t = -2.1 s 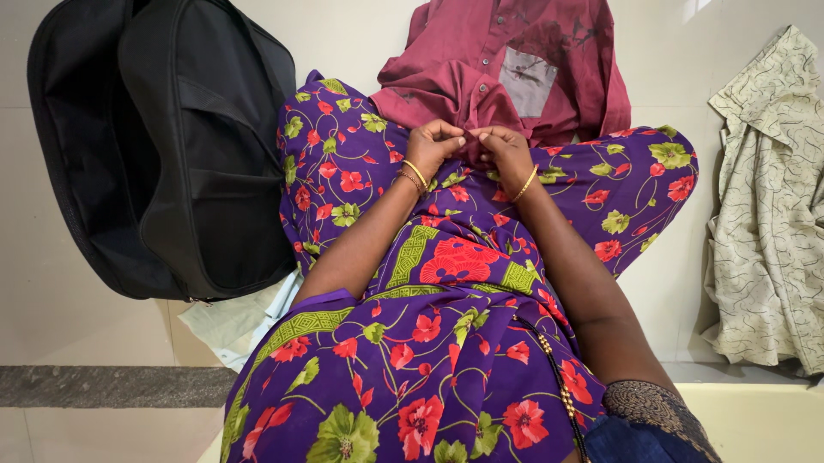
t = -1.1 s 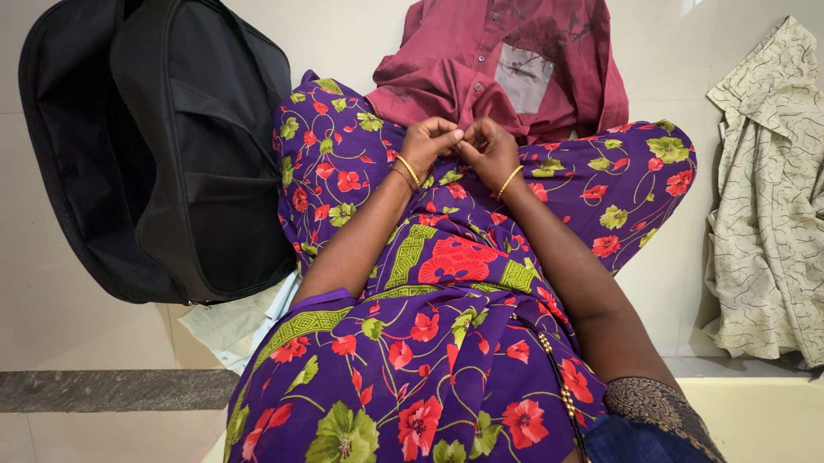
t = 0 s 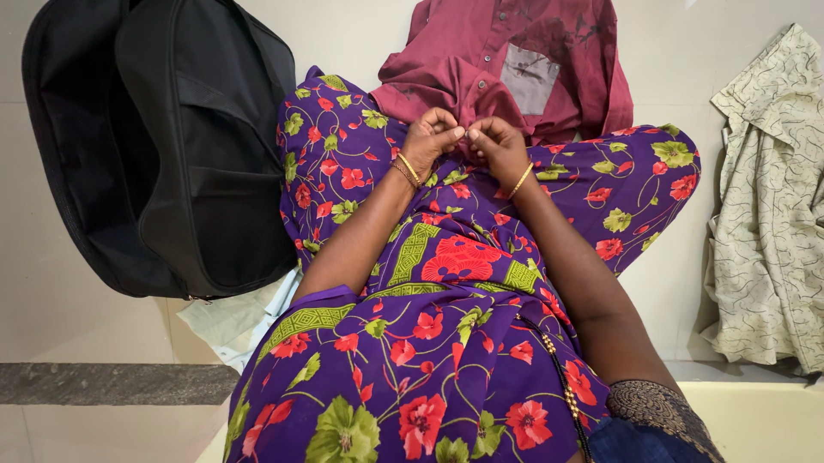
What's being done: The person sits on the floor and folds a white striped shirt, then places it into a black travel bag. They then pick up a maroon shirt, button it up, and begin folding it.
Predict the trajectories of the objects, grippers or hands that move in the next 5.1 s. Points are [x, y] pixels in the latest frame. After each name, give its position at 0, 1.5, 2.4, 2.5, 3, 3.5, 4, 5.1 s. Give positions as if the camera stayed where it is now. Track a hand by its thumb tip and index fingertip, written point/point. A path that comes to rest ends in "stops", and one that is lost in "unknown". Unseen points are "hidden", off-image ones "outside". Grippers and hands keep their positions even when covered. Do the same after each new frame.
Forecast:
maroon shirt: [505, 67] [507, 68] [504, 62] [506, 64] [509, 60] [516, 36] [509, 31] [512, 24]
left hand: [460, 131]/[452, 124] [464, 127]/[460, 119] [448, 122]/[447, 113] [445, 112]/[442, 108] [448, 107]/[448, 108] [486, 99]/[485, 46] [448, 127]/[481, 83] [439, 118]/[483, 77]
right hand: [473, 132]/[472, 133] [477, 127]/[479, 122] [515, 103]/[507, 100] [521, 105]/[511, 97] [508, 112]/[505, 108] [469, 160]/[468, 158] [505, 61]/[499, 56] outside

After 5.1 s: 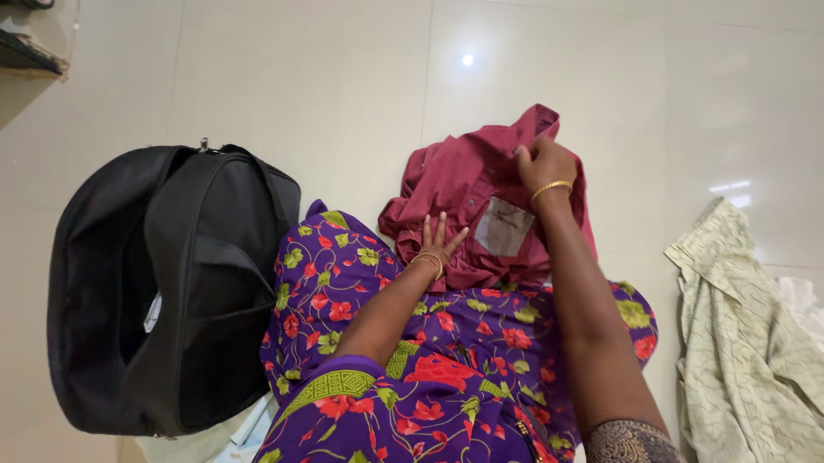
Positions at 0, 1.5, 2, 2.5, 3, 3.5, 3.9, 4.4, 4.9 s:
maroon shirt: [489, 199] [498, 264] [507, 288] [491, 269] [494, 275] [494, 276] [496, 287] [495, 277] [496, 274]
left hand: [429, 259]/[467, 230] [489, 238]/[492, 230] [496, 242]/[498, 209] [476, 292]/[478, 276] [459, 279]/[464, 267] [457, 294]/[458, 306] [470, 313]/[482, 306] [444, 277]/[445, 272] [454, 286]/[464, 272]
right hand: [520, 147]/[533, 155] [491, 322]/[490, 296] [571, 260]/[573, 241] [527, 285]/[524, 276] [504, 300]/[500, 296] [507, 320]/[497, 322] [538, 315]/[526, 317] [528, 314]/[519, 322] [558, 300]/[546, 304]

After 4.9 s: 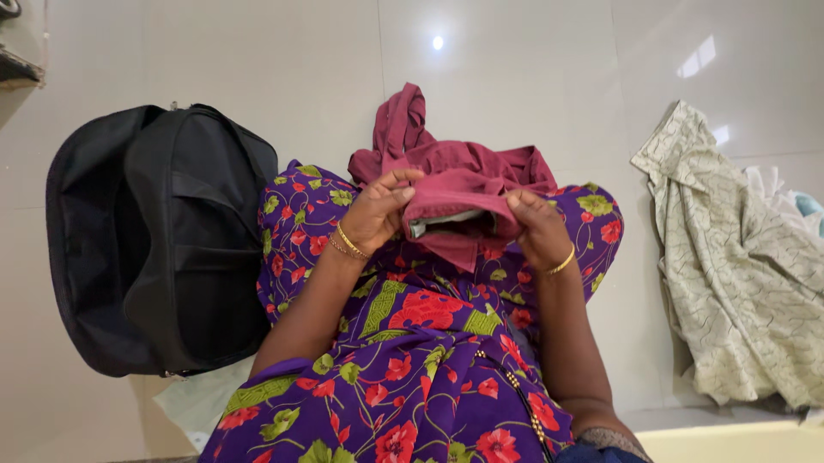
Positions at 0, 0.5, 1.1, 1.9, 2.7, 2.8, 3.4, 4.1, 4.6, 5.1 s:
maroon shirt: [451, 177] [449, 174] [442, 179] [436, 179] [446, 180] [449, 180] [429, 175] [465, 157] [469, 146] [464, 155]
left hand: [410, 193]/[419, 179] [416, 184]/[426, 164] [435, 208]/[449, 167] [441, 218]/[443, 215] [443, 242]/[449, 236] [435, 235]/[443, 229] [478, 180]/[471, 148] [482, 58]/[481, 45] [508, 105]/[512, 87] [463, 212]/[438, 164]
right hand: [514, 197]/[503, 202] [492, 215]/[504, 199] [471, 198]/[465, 182] [511, 178]/[509, 166] [541, 171]/[536, 164] [546, 170]/[541, 162] [495, 163]/[490, 156] [502, 189]/[512, 169] [550, 108]/[546, 78] [555, 132]/[544, 107]

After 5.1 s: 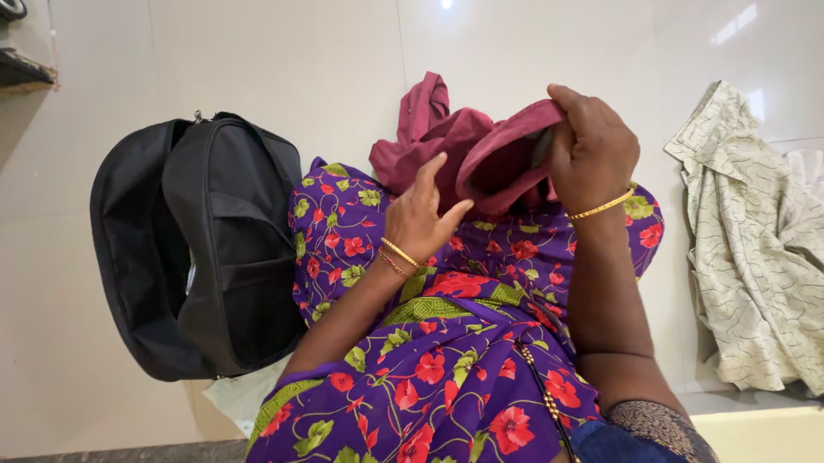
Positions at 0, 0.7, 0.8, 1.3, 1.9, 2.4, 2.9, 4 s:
maroon shirt: [466, 148] [470, 144] [468, 146] [469, 147] [465, 153] [448, 156] [444, 146] [449, 151]
left hand: [468, 205]/[439, 156] [466, 25]/outside [472, 37]/[482, 7] [450, 53]/[463, 27] [417, 100]/[428, 74] [404, 117]/[411, 95] [445, 145]/[444, 97] [437, 113]/[449, 86]
right hand: [564, 117]/[551, 91] [506, 161]/[535, 114] [487, 199]/[522, 147] [522, 182]/[530, 181] [464, 205]/[481, 189] [471, 207]/[487, 193] [511, 121]/[505, 106] [479, 193]/[509, 170]

